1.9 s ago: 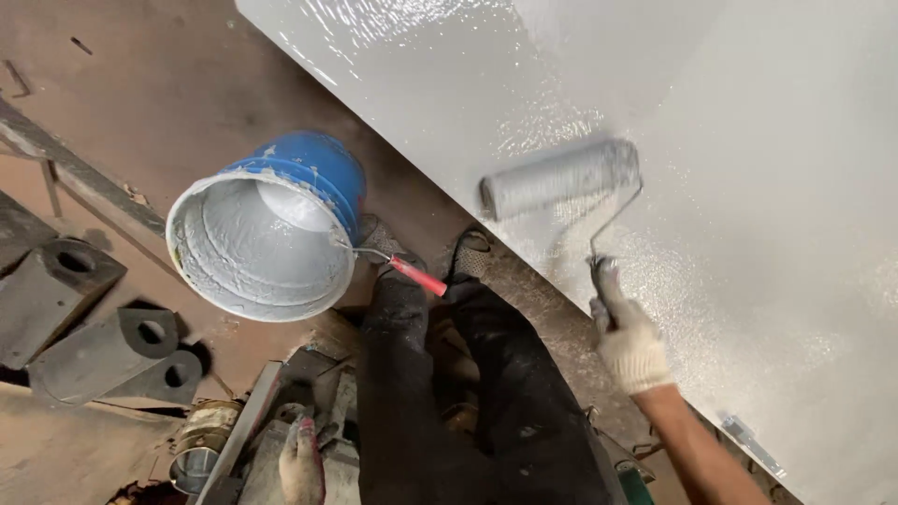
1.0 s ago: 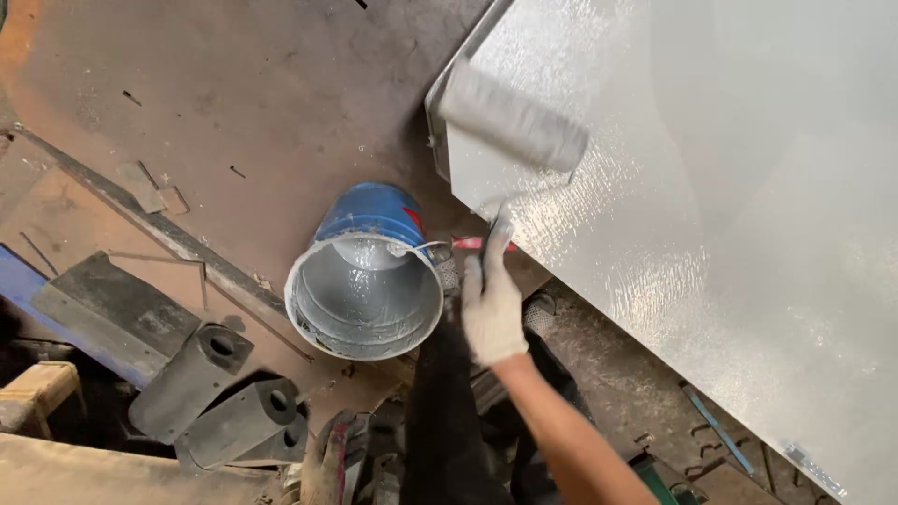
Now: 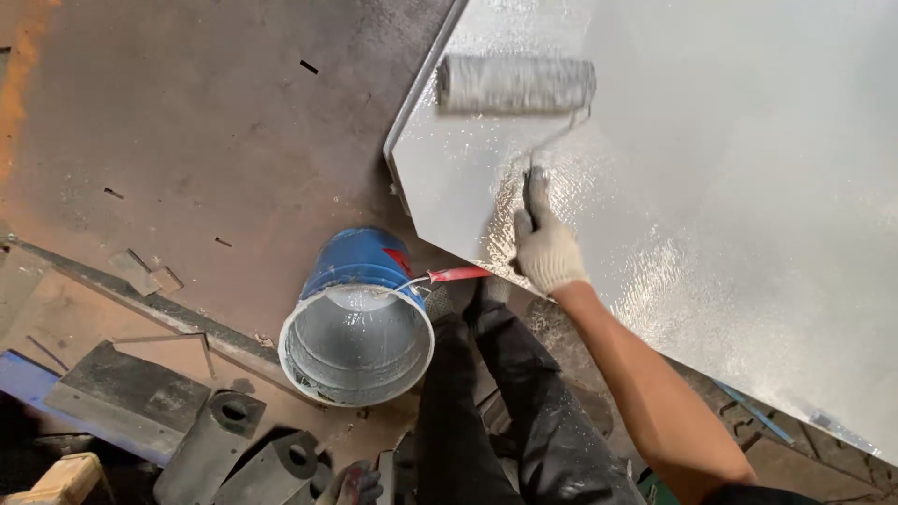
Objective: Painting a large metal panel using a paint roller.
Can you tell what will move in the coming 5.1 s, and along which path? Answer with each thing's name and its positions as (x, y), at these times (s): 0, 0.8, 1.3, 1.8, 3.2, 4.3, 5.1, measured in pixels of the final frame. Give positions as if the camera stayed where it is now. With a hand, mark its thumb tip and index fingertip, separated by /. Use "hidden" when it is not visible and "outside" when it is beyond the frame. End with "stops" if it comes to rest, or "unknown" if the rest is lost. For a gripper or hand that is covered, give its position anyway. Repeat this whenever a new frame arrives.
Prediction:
large paint roller with grey handle: (518, 88) (491, 166) (441, 238) hidden (590, 111) (611, 178) (643, 341)
left hand: (345, 480)/(358, 469) (510, 302)/(475, 258) (448, 358)/(421, 328) unknown
right hand: (522, 215)/(545, 167) (534, 284)/(517, 274) (578, 346)/(567, 324) (545, 346)/(534, 323) (647, 344)/(625, 321) (652, 337)/(627, 320) (675, 437)/(679, 403)

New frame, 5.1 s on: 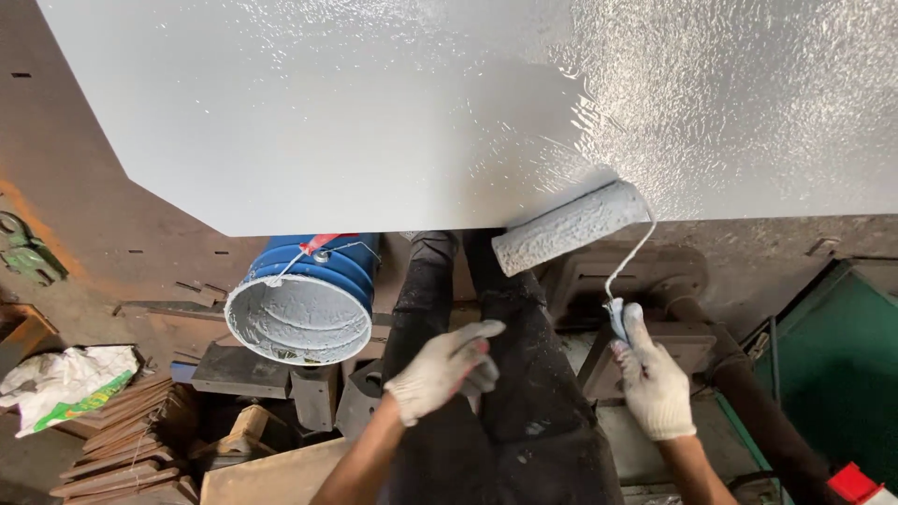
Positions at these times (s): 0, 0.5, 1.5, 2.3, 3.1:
large paint roller with grey handle: (572, 230) outside outside (225, 196) (628, 159)
left hand: (483, 340)/(500, 326) (367, 363)/(389, 355) (325, 408)/(333, 394) (366, 453)/(376, 441) (353, 430)/(363, 419)
right hand: (624, 343)/(631, 298) (539, 16)/outside (594, 2)/outside (363, 211)/(343, 206) (760, 211)/(751, 221)

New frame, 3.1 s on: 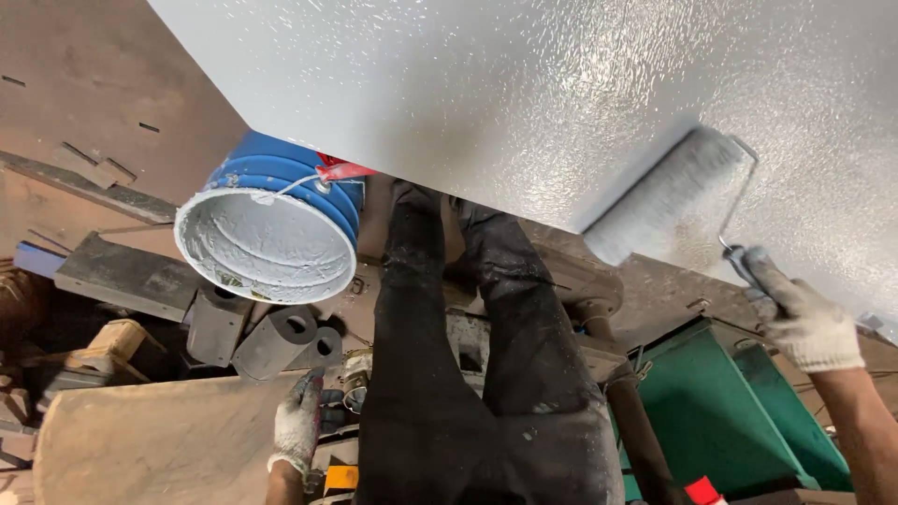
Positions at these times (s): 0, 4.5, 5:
large paint roller with grey handle: (664, 198) outside outside
right hand: (761, 280)/(742, 284) outside outside

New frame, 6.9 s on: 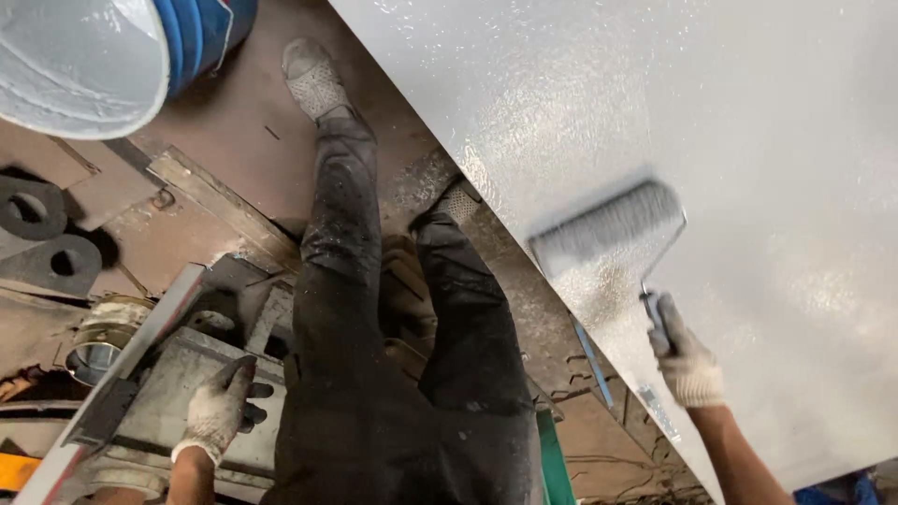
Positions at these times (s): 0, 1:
large paint roller with grey handle: (609, 231) outside
left hand: (247, 365)/(255, 360) (154, 339)/(175, 350)
right hand: (653, 330)/(665, 296) outside

